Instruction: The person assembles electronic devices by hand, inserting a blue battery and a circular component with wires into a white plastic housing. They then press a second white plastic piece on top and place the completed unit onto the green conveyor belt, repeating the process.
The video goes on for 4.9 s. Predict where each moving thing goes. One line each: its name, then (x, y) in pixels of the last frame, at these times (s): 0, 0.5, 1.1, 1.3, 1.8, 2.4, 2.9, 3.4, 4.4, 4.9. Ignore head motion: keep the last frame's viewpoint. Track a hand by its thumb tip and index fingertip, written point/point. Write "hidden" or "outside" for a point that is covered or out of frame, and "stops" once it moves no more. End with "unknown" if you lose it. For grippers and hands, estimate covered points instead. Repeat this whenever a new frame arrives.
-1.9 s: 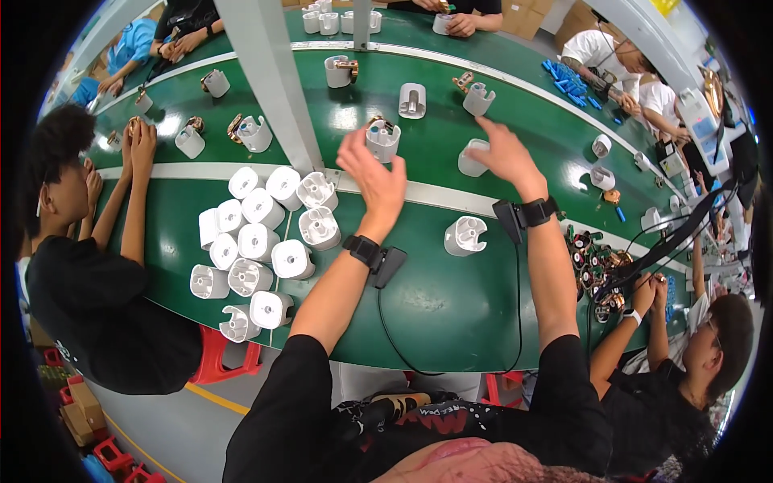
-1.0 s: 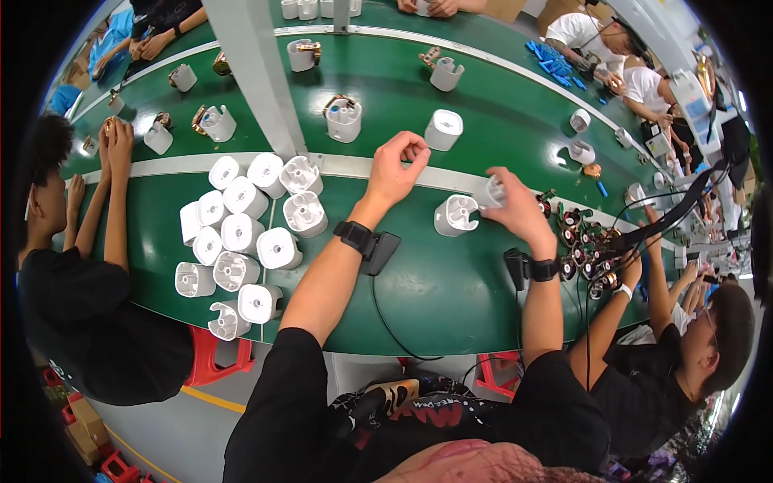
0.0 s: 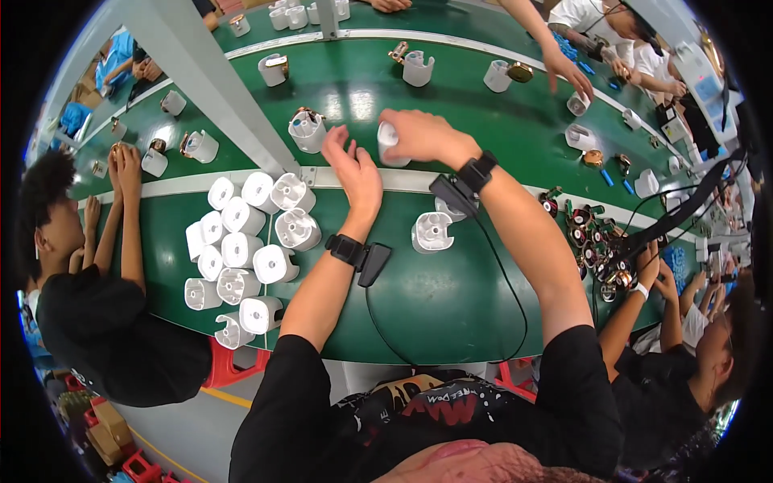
white plastic housing: (451, 206) (451, 206) (451, 206) (451, 206) (457, 203) (445, 142) (428, 142) (426, 138) (424, 145) (417, 136)
white plastic housing: (393, 142) (406, 173) (396, 180) stops
round speaker with wired blue battery: (594, 159) (594, 159) (600, 143) (572, 139) (498, 172) (530, 105) (512, 101) (516, 107) (515, 109) (482, 102)
left hand: (360, 148)/(345, 126) (393, 154)/(400, 146) (372, 148)/(358, 130) (378, 152)/(367, 131) (454, 217)/(443, 179) (460, 166)/(454, 114) (429, 153)/(434, 106) (425, 136)/(430, 108) (407, 140)/(430, 117) (399, 127)/(427, 107)
right hand: (390, 162)/(381, 119) (595, 132)/(597, 127) (586, 141)/(578, 139) (565, 133)/(555, 119) (478, 157)/(470, 144) (487, 111)/(480, 93) (483, 110)/(474, 93) (484, 114)/(479, 98) (465, 121)/(461, 103) (440, 139)/(439, 112)

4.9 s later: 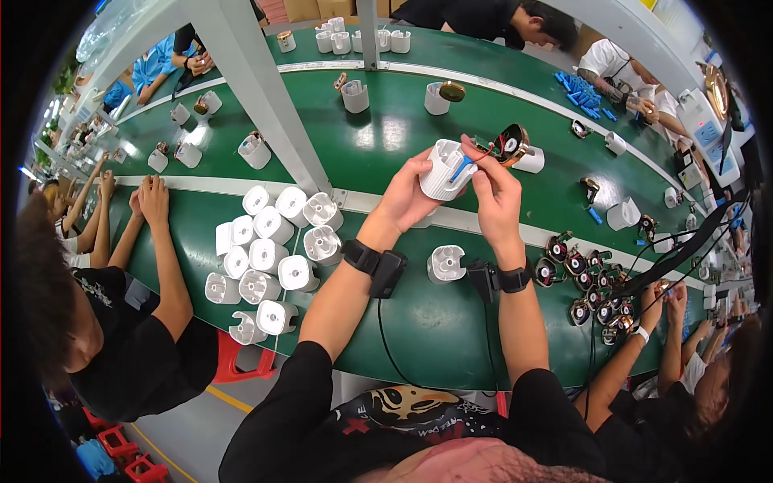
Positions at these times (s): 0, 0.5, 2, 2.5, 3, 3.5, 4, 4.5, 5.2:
white plastic housing: (446, 169) (456, 166) (346, 147) stops
white plastic housing: (446, 263) (446, 263) (446, 263) (446, 263) (446, 263) (446, 263) (446, 263) (459, 204) (462, 211)
white plastic housing: (529, 158) (529, 158) (529, 158) (476, 159) (448, 213) (425, 223) (380, 216) stops
round speaker with wired blue battery: (506, 145) (511, 154) (333, 137) (333, 137) (333, 137) (333, 137) (333, 137) hidden hidden
round speaker with wired blue battery: (589, 191) (589, 191) (589, 191) (589, 191) (589, 191) (589, 191) (549, 178) (525, 194) (515, 177)
left hand: (431, 159)/(457, 143) (450, 160)/(478, 142) (413, 164)/(386, 133) (456, 225)/(456, 190) (426, 214)/(428, 191) (413, 231)/(429, 203) (428, 271)/(456, 231) (463, 227)/(457, 192) (460, 232)/(465, 186)
right hand: (466, 175)/(468, 149) (425, 196)/(473, 142) (514, 179)/(516, 177) (489, 155)/(494, 139) (470, 225)/(475, 210) (456, 220)/(456, 202) (541, 195)/(549, 190) (492, 190)/(487, 180) (481, 194)/(478, 181)

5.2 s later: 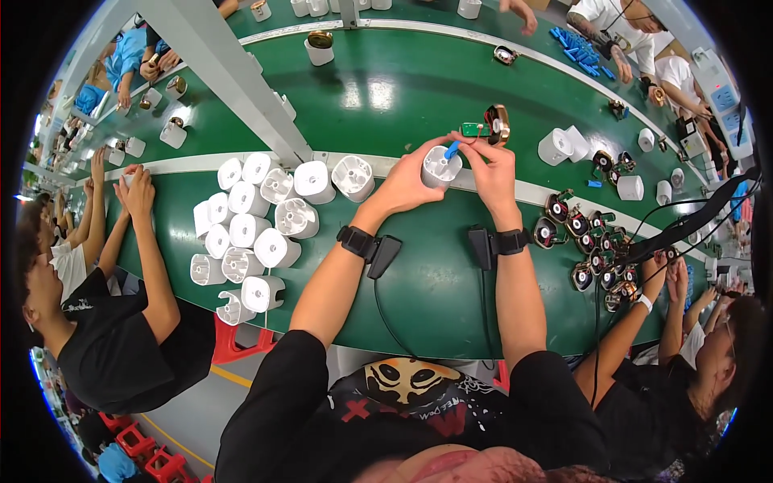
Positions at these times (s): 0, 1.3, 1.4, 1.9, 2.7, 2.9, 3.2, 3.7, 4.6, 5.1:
white plastic housing: (441, 167) (422, 141) (412, 135) (396, 86) stops
white plastic housing: (556, 146) (556, 146) (556, 146) (472, 147) (437, 159) (443, 162) (443, 162) (443, 159) (434, 157) (437, 155)
round speaker with wired blue battery: (492, 126) (436, 123) (428, 120) (368, 91) stops
round speaker with wired blue battery: (601, 163) (601, 163) (601, 163) (601, 163) (556, 142) (551, 117) (516, 145) (490, 133) (470, 132) (472, 146)
left hand: (441, 189)/(445, 139) (430, 164)/(416, 126) (425, 156)/(404, 119) (456, 166)/(433, 121) (457, 179)/(436, 136) (460, 181)/(443, 137) (456, 180)/(446, 143) (458, 184)/(439, 135) (448, 170)/(432, 141) (456, 172)/(435, 135)
right hand: (461, 147)/(457, 134) (455, 164)/(451, 159) (459, 171)/(457, 165) (489, 145)/(496, 138) (550, 151)/(554, 158) (564, 118)/(554, 115) (495, 140)/(490, 129) (468, 151)/(471, 146) (463, 156)/(463, 157) (439, 167)/(453, 149)

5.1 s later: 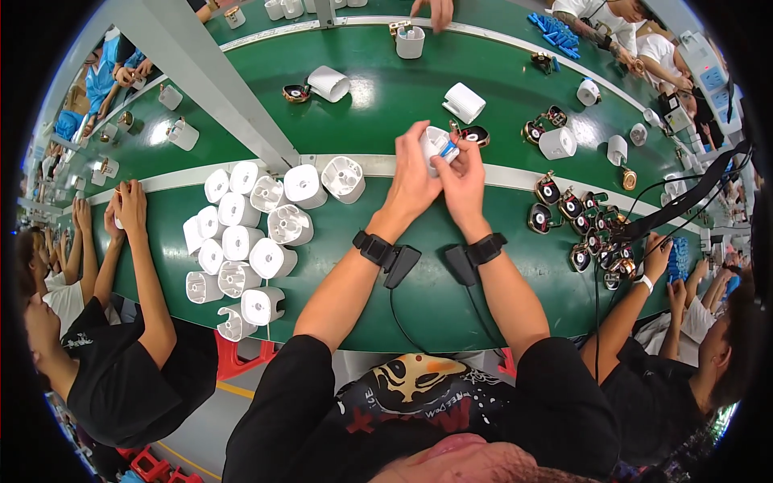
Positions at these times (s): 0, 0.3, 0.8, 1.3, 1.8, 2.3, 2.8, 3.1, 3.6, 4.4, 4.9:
white plastic housing: (436, 147) (437, 151) (440, 152) (384, 122) (333, 128) stops
white plastic housing: (464, 103) (464, 103) (464, 103) (464, 103) (424, 91) (432, 148) (435, 151) (442, 149) (439, 149) (434, 146) (424, 137)
white plastic housing: (557, 142) (557, 142) (557, 142) (557, 142) (557, 142) (557, 142) (557, 142) (557, 142) (500, 113) (511, 147) (511, 147)
round speaker with wired blue battery: (471, 136) (466, 129) (471, 133) (397, 93) (303, 124) stops
round copper-rimmed speaker: (533, 132) (533, 132) (533, 132) (533, 132) (533, 132) (487, 121) (498, 130) (590, 175) hidden hidden hidden
round speaker with wired blue battery: (554, 116) (554, 116) (554, 116) (554, 116) (554, 116) (554, 116) (554, 116) (554, 116) (554, 116) (554, 116) (458, 104)
left hand: (447, 165)/(423, 129) (444, 169)/(429, 130) (449, 173)/(431, 135) (399, 136)/(362, 111) (416, 141)/(390, 112) (451, 164)/(428, 124) (450, 167)/(431, 126) (453, 165)/(434, 125) (453, 167)/(434, 127) (452, 166)/(431, 126) (446, 156)/(421, 119)
right hand: (430, 161)/(443, 142) (436, 166)/(444, 144) (438, 171)/(442, 150) (503, 128)/(511, 121) (434, 106)/(447, 85) (486, 124)/(499, 115) (498, 145)/(508, 143) (581, 179)/(589, 184) (511, 114)/(525, 97) (515, 128)/(528, 107) (464, 115)/(471, 118)

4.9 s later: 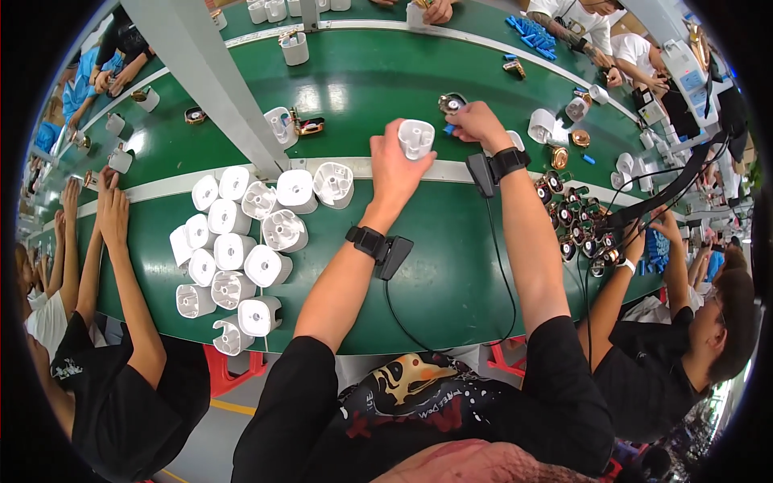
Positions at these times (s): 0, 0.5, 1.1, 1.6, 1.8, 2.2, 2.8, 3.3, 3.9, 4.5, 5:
white plastic housing: (415, 139) (415, 144) (420, 149) (407, 141) (409, 140) (417, 142) (368, 122) (352, 118) stops
white plastic housing: (515, 141) (515, 141) (515, 141) (515, 141) (515, 141) (515, 141) (481, 135) (454, 148) (436, 146) stops
round speaker with wired blue battery: (452, 106) (457, 108) (453, 115) (432, 110) (427, 102) (432, 111) (397, 109) (384, 116) stops
round speaker with wired blue battery: (558, 157) (558, 157) (558, 157) (558, 157) (558, 157) (558, 157) (558, 157) (558, 157) (485, 143) (489, 137) (487, 132)
left hand: (434, 157)/(408, 122) (426, 160)/(407, 123) (434, 166)/(414, 130) (428, 153)/(395, 122) (426, 155)/(394, 122) (420, 159)/(402, 123) (386, 136)/(347, 114) (438, 167)/(420, 130) (434, 163)/(416, 131) (433, 165)/(424, 130) (426, 164)/(417, 130)
right hand: (447, 118)/(454, 121) (452, 121)/(450, 128) (447, 136)/(452, 141) (412, 160)/(420, 139) (406, 163)/(421, 132) (409, 157)/(424, 136) (450, 137)/(466, 123) (471, 136)/(464, 120) (495, 151)/(495, 146) (474, 131)/(465, 126) (473, 135)/(458, 128)

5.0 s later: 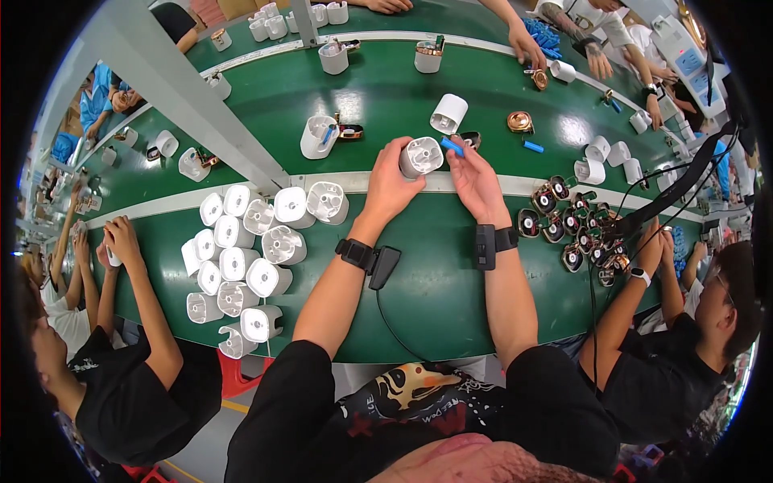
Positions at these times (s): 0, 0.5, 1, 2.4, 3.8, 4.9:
white plastic housing: (420, 157) (429, 164) (423, 170) (414, 172) (297, 152) (297, 152)
white plastic housing: (448, 114) (448, 114) (448, 114) (448, 114) (408, 153) (411, 156)
round speaker with wired blue battery: (466, 141) (496, 141) (487, 137) (430, 143) (355, 137) (355, 137)
round speaker with wired blue battery: (519, 123) (519, 123) (519, 123) (519, 123) (446, 115) (470, 132)
left hand: (421, 177)/(410, 144) (427, 185)/(411, 155) (431, 189)/(425, 151) (440, 190)/(425, 157) (426, 172)/(397, 136) (426, 175)/(402, 139)
right hand: (467, 144)/(452, 138) (460, 146)/(459, 136) (453, 142)/(441, 134) (435, 153)/(428, 150) (459, 152)/(468, 141) (451, 137)/(442, 123)

